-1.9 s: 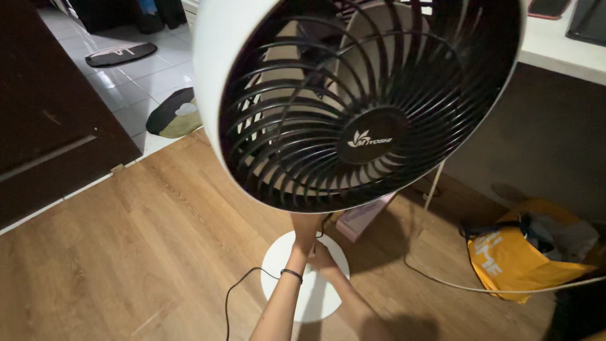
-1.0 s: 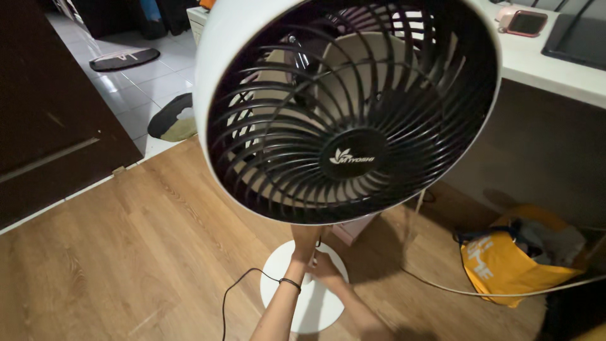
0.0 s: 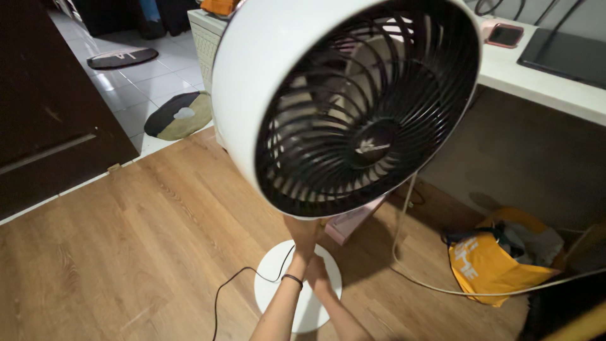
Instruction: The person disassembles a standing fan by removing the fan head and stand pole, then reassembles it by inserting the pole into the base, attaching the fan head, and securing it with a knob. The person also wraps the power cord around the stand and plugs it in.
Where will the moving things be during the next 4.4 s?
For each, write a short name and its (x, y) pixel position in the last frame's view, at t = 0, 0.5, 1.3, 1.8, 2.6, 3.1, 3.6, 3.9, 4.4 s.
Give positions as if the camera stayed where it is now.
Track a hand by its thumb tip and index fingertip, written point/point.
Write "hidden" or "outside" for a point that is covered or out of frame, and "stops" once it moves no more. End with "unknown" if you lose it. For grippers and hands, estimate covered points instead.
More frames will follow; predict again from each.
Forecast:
white fan head with black grille, control panel and upper pole: (348, 116) (338, 118) (348, 116) (369, 107) (293, 88) (239, 102) (54, 244) (35, 270) (97, 268)
left hand: (333, 210)/(319, 198) (322, 206)/(313, 200) (317, 204)/(309, 196) (321, 202)/(311, 191) (309, 207)/(291, 196) (298, 249)/(278, 231) (281, 291)/(283, 298) (263, 308)/(265, 311) outside
right hand: (300, 261)/(303, 258) (298, 266)/(301, 247) (292, 261)/(303, 253) (290, 265)/(302, 253) (318, 254)/(325, 235) (287, 273)/(283, 260) (286, 314)/(284, 307) outside/(263, 320) outside

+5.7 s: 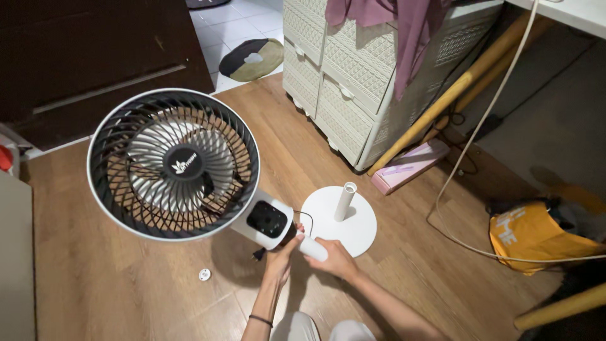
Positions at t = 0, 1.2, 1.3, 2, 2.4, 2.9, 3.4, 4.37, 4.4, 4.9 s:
white fan head with black grille, control panel and upper pole: (186, 172) (235, 211) (235, 212) (238, 217) (238, 220) (241, 219) (244, 224) (243, 212) stops
left hand: (301, 238)/(297, 226) (314, 258)/(312, 250) (314, 258)/(312, 252) (312, 259)/(311, 253) (312, 256)/(313, 251) (307, 255)/(309, 255) (308, 259)/(309, 260) (342, 251)/(330, 218) stops
right hand: (306, 260)/(311, 249) (327, 276)/(330, 270) (326, 274)/(328, 268) (325, 273)/(315, 250) (326, 276)/(329, 266) (330, 283)/(332, 272) (332, 288)/(333, 272) (334, 193)/(342, 191) (334, 192)/(342, 192) (347, 204)/(346, 202)

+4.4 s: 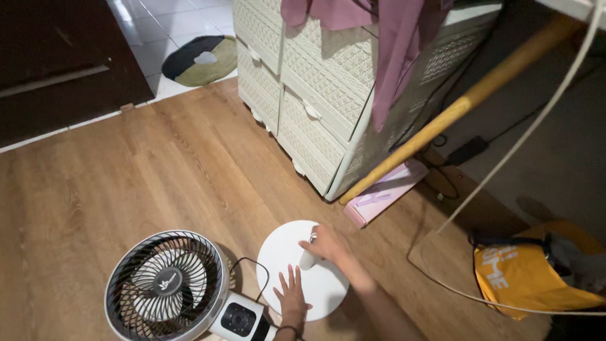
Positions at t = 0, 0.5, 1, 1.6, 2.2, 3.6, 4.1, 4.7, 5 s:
left hand: (312, 307)/(296, 265) (311, 310)/(297, 267) (310, 308)/(297, 265) (311, 309)/(298, 266) (308, 307)/(293, 268) (304, 305)/(295, 267) (301, 303)/(296, 267) stops
right hand: (303, 245)/(312, 242) (317, 253)/(316, 250) (310, 258)/(313, 245) (317, 247)/(312, 240) (320, 253)/(305, 237) (309, 250)/(313, 233) (328, 253)/(317, 253) (330, 255)/(316, 252) (315, 254)/(319, 239)

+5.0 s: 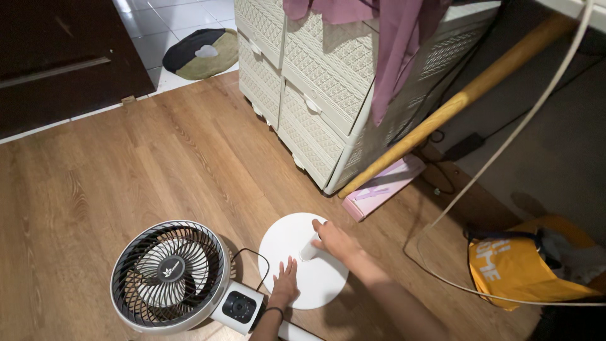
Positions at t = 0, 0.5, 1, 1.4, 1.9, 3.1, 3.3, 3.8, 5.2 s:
white lower stand pole: (312, 245) (314, 242) (325, 236) (337, 259) (336, 276) outside outside outside outside
left hand: (294, 290)/(294, 258) (297, 287)/(295, 257) (292, 242)/(302, 242) (321, 226)/(318, 211) (303, 241)/(314, 216) (199, 298)/(221, 293) (189, 320)/(209, 313) outside outside
right hand: (313, 244)/(317, 230) (321, 242)/(313, 236) (346, 246)/(343, 238) (355, 297)/(357, 277) (370, 292)/(361, 284) (351, 313)/(326, 311) (335, 323)/(316, 325) outside outside

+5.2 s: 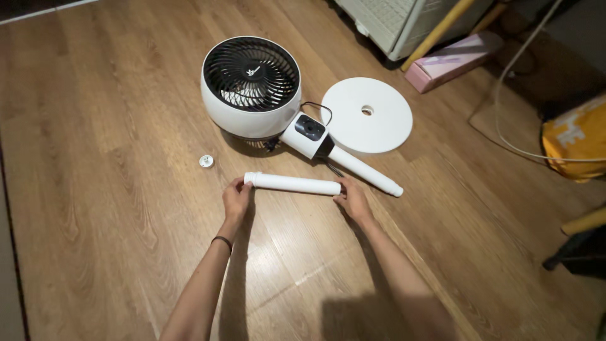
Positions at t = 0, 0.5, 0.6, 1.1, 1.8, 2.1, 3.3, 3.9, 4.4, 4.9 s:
white lower stand pole: (293, 185) (298, 170) (296, 164) (323, 150) (323, 150) (319, 170) (286, 156) (279, 166) (276, 173) (285, 174)
small round white and black knob: (206, 161) (206, 161) (206, 161) (206, 161) (206, 161) (206, 161) (215, 145) (240, 200) (248, 205) (257, 204)
left hand: (248, 182)/(246, 177) (263, 166)/(264, 156) (284, 161)/(284, 153) (312, 128)/(291, 136) (303, 136)/(299, 135) (324, 199)/(315, 185) (222, 162)/(219, 148) (246, 201)/(236, 190) (256, 203)/(233, 188) (244, 205)/(236, 191)
right hand: (334, 197)/(335, 179) (357, 169)/(363, 156) (354, 170)/(361, 157) (347, 170)/(356, 154) (347, 168)/(353, 152) (346, 170)/(351, 156) (302, 173)/(296, 157) (284, 186)/(274, 165) (289, 184)/(286, 163) (367, 172)/(366, 163)

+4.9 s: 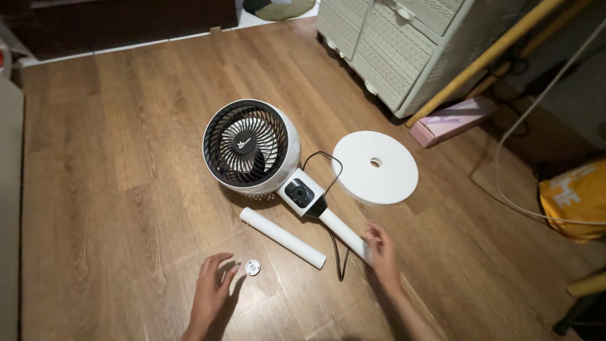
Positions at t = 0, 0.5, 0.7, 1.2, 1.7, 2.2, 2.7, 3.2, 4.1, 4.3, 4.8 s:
small round white and black knob: (253, 268) (257, 264) (257, 264) (304, 214) (314, 185) (301, 189) (301, 189) (305, 183) (299, 189) stops
left hand: (239, 269)/(231, 253) (262, 269)/(258, 256) (263, 267)/(258, 254) (307, 225)/(300, 208) (282, 200)/(279, 197) (285, 192)/(279, 198) (297, 193)/(286, 199) (282, 192)/(286, 191) (293, 192)/(288, 192) stops
right hand: (368, 234)/(367, 225) (361, 239)/(360, 231) (343, 239)/(341, 231) (306, 221)/(300, 210) (307, 192)/(312, 176) (299, 197)/(300, 181) (300, 197)/(302, 181) (302, 190)/(306, 177) (295, 197)/(302, 183) (295, 198)/(300, 183) (300, 198)/(294, 182)

